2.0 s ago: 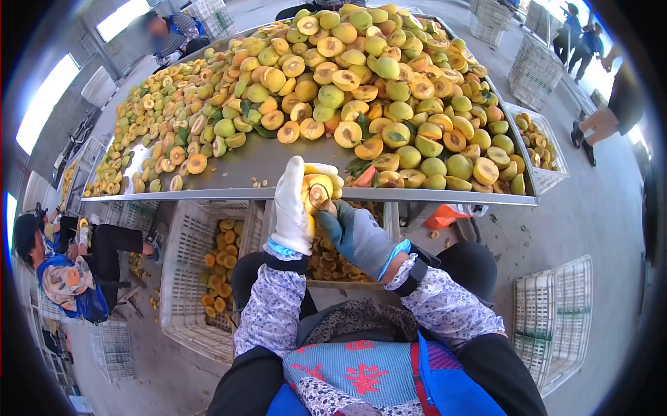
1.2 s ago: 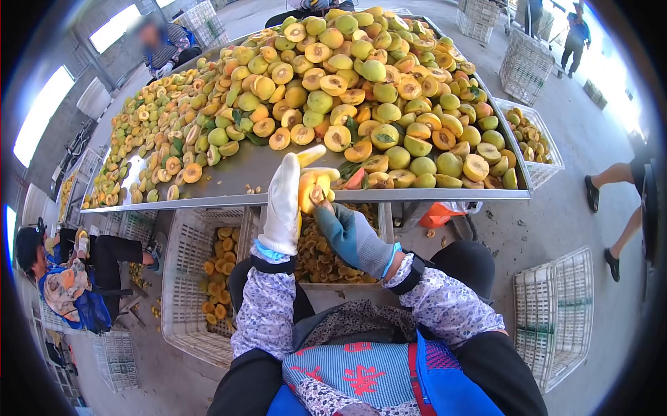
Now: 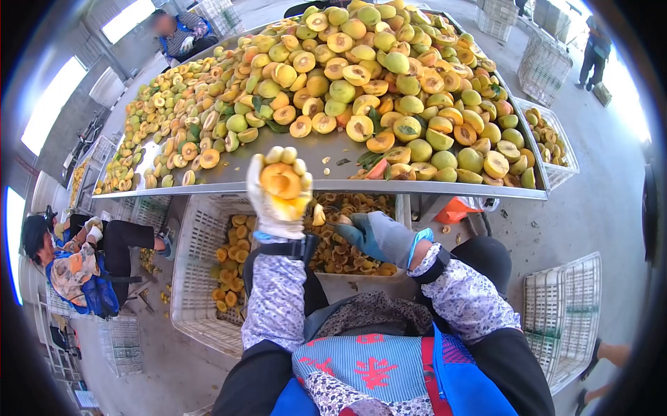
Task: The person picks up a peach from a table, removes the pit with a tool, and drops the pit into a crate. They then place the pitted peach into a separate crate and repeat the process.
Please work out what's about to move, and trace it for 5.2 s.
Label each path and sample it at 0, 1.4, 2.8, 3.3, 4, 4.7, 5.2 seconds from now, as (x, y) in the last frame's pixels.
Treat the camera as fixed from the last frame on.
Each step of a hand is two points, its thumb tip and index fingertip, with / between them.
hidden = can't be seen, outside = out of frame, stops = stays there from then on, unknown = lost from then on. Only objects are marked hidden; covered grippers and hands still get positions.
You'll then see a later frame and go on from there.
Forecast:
metal loop pitting tool: (336, 218) (341, 172) (327, 217) (341, 199) (362, 172) (329, 185) (332, 201)
yellow peach half: (380, 142) (326, 168) (294, 182) hidden hidden hidden hidden
red-blushed peach half: (376, 168) (376, 168) (376, 168) (376, 168) (336, 153) (323, 177) (328, 184)
left hand: (255, 156)/(274, 152) (305, 142)/(322, 138) (269, 149)/(287, 158) (373, 168)/(368, 157) (329, 145)/(342, 131) (290, 151)/(328, 146) (303, 150)/(338, 166)
right hand: (339, 229)/(350, 235) (339, 189)/(342, 193) (334, 229)/(350, 241) (352, 238)/(364, 238) (363, 188)/(362, 197) (328, 199)/(331, 207) (327, 204)/(332, 238)

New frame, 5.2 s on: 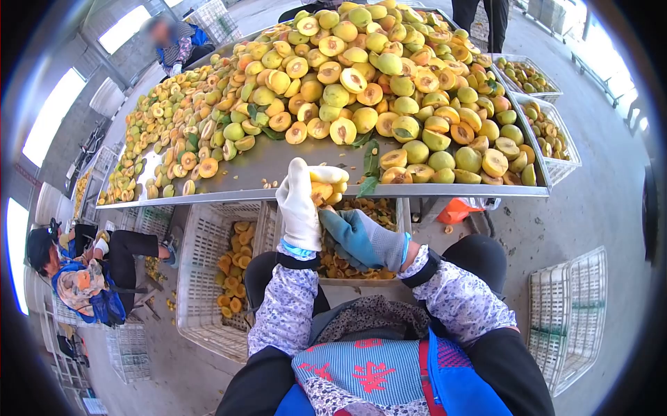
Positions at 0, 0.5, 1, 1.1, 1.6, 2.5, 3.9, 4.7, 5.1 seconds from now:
metal loop pitting tool: (326, 208) (318, 218) (348, 227) (361, 214) (440, 131) (480, 124) (324, 180) (322, 195) (315, 205)
red-blushed peach half: (322, 191) (309, 198) hidden hidden hidden hidden hidden hidden hidden
yellow peach half: (393, 159) (393, 159) (393, 159) (393, 159) (393, 159) (393, 159) (315, 174) (314, 188) (308, 198)
left hand: (294, 158)/(331, 172) (285, 167)/(305, 175) (214, 201)/(209, 203) (267, 169)/(276, 163) (388, 162)/(378, 164) (336, 174)/(344, 169) (287, 158)/(318, 152) (281, 165)/(315, 151) (272, 169)/(308, 156)
right hand: (321, 211)/(329, 244) (321, 224)/(338, 249) (351, 236)/(364, 235) (362, 206)/(366, 212) (433, 144)/(422, 170) (471, 134)/(449, 155) (328, 196)/(333, 196) (320, 208)/(317, 222) (316, 210)/(322, 242)

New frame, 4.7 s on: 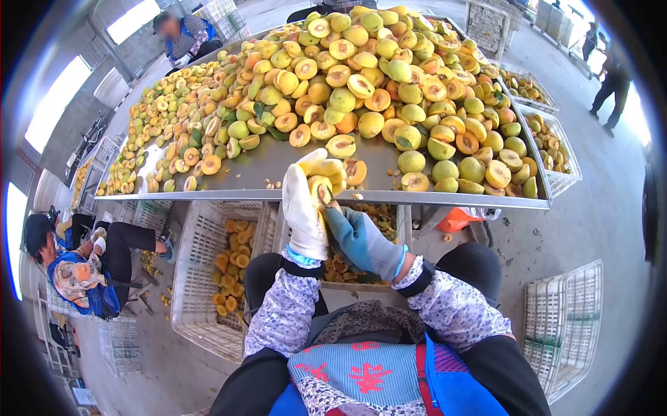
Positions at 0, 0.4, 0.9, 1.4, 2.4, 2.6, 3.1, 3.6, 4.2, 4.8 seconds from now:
metal loop pitting tool: (327, 199) (319, 209) (314, 213) (317, 230) (355, 183) (343, 191) (331, 211) (329, 214) hidden hidden
yellow peach half: (319, 191) (312, 201) (309, 205) (290, 196) hidden hidden hidden hidden hidden hidden
orange peach half: (353, 172) (353, 172) (353, 172) (353, 172) (348, 181) (335, 189) (324, 198) (332, 204) hidden hidden
yellow peach half: (300, 135) (300, 135) (300, 135) (300, 135) (300, 135) (300, 135) (300, 135) (300, 135) (300, 135) (308, 160)
left hand: (288, 166)/(322, 154) (279, 170)/(315, 159) (293, 161)/(332, 175) (261, 163)/(290, 155) (331, 148)/(355, 160) (297, 165)/(343, 156) (292, 170)/(330, 164) (324, 165)/(356, 184) (253, 146)/(250, 141) (321, 157)/(306, 149)
right hand: (324, 212)/(320, 226) (321, 214)/(325, 246) (321, 223)/(330, 261) (321, 239)/(332, 269) (353, 204)/(349, 203) (341, 210)/(339, 208) (327, 217)/(328, 245) (335, 221)/(344, 259) (345, 227)/(354, 226) (339, 208)/(344, 210)

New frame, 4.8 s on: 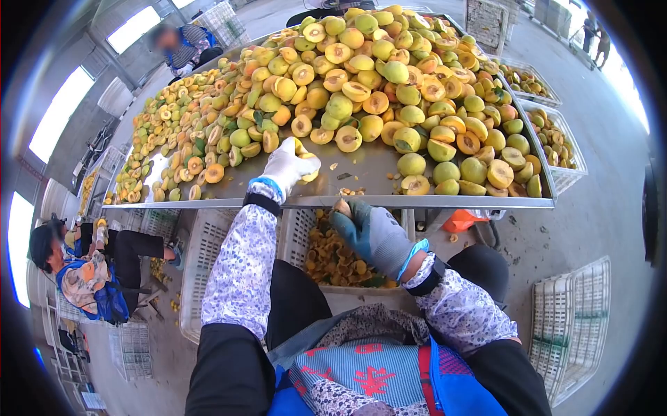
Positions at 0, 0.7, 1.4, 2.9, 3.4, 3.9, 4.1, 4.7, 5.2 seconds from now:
metal loop pitting tool: hidden (324, 204) (317, 217) hidden (333, 189) (321, 210) (318, 214) (317, 219) (317, 220)
yellow peach half: (307, 166) (318, 200) (316, 207) hidden hidden hidden hidden hidden hidden
yellow peach half: (322, 135) (322, 135) (322, 135) (325, 150) (316, 186) (313, 204) (314, 206) (320, 210) (318, 212)
left hand: (320, 163)/(305, 156) (290, 168)/(314, 161) (295, 170)/(320, 169) (335, 149)/(327, 140) (289, 165)/(322, 158) (290, 169)/(316, 181) (290, 170)/(316, 184) (310, 169)/(324, 197) (299, 171)/(314, 191)
right hand: (336, 215)/(343, 217) (322, 219)/(326, 220) (321, 222)/(328, 256) (342, 217)/(347, 222) (333, 209)/(339, 211) (319, 223)/(322, 236) (317, 223)/(326, 257) (323, 226)/(336, 260) (325, 230)/(330, 268)

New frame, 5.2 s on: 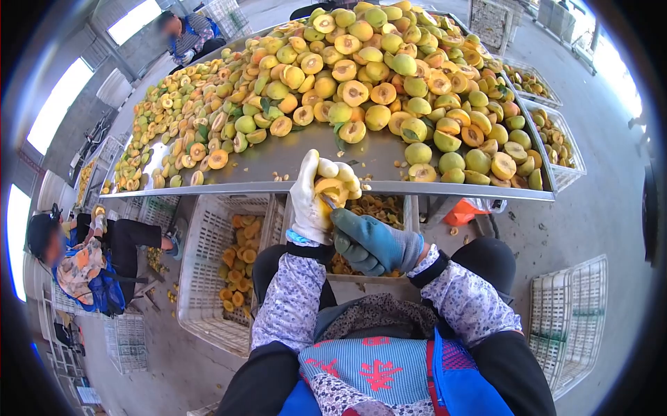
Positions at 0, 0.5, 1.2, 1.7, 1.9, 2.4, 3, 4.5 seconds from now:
metal loop pitting tool: (329, 202) hidden hidden (365, 156) (368, 155) (346, 173) (332, 180) (331, 201)
yellow peach half: (352, 131) (352, 131) (346, 139) (352, 170) (336, 173) (340, 181) (327, 176) (331, 190)
green leaf: (338, 132) (338, 132) (362, 131) (384, 132) (342, 126) (348, 149) hidden hidden
left hand: (312, 152)/(326, 172) (269, 145)/(271, 140) (356, 157)/(353, 134) (353, 157)/(353, 140) (339, 160)/(341, 139) (331, 157)/(336, 143) (298, 155)/(325, 146) (310, 153)/(339, 171)
right hand: (337, 211)/(341, 250) (353, 227)/(363, 234) (366, 202)/(371, 203) (362, 172)/(353, 176) (356, 176)/(361, 161) (345, 185)/(347, 173) (331, 194)/(333, 200) (330, 202)/(334, 233)

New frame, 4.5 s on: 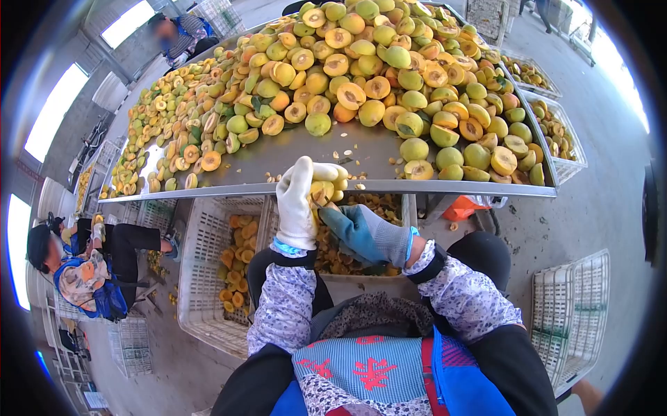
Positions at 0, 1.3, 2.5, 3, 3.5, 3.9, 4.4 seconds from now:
metal loop pitting tool: (322, 204) hidden (328, 177) (327, 189) (327, 196) (321, 206) (349, 221)
green peach half: (318, 124) (318, 124) (323, 169) (325, 179) (328, 188) (319, 197) (220, 216)
left hand: (298, 155)/(329, 172) (261, 138)/(257, 131) (294, 143)/(320, 143) (303, 144)/(330, 159) (308, 148)/(329, 171) (298, 155)/(307, 181) (210, 181)/(222, 186)
right hand: (321, 205)/(327, 236) (342, 219)/(352, 222) (325, 190)/(322, 202) (327, 191)/(335, 233) (334, 199)/(345, 242) (323, 213)/(333, 244) (351, 233)/(364, 233)

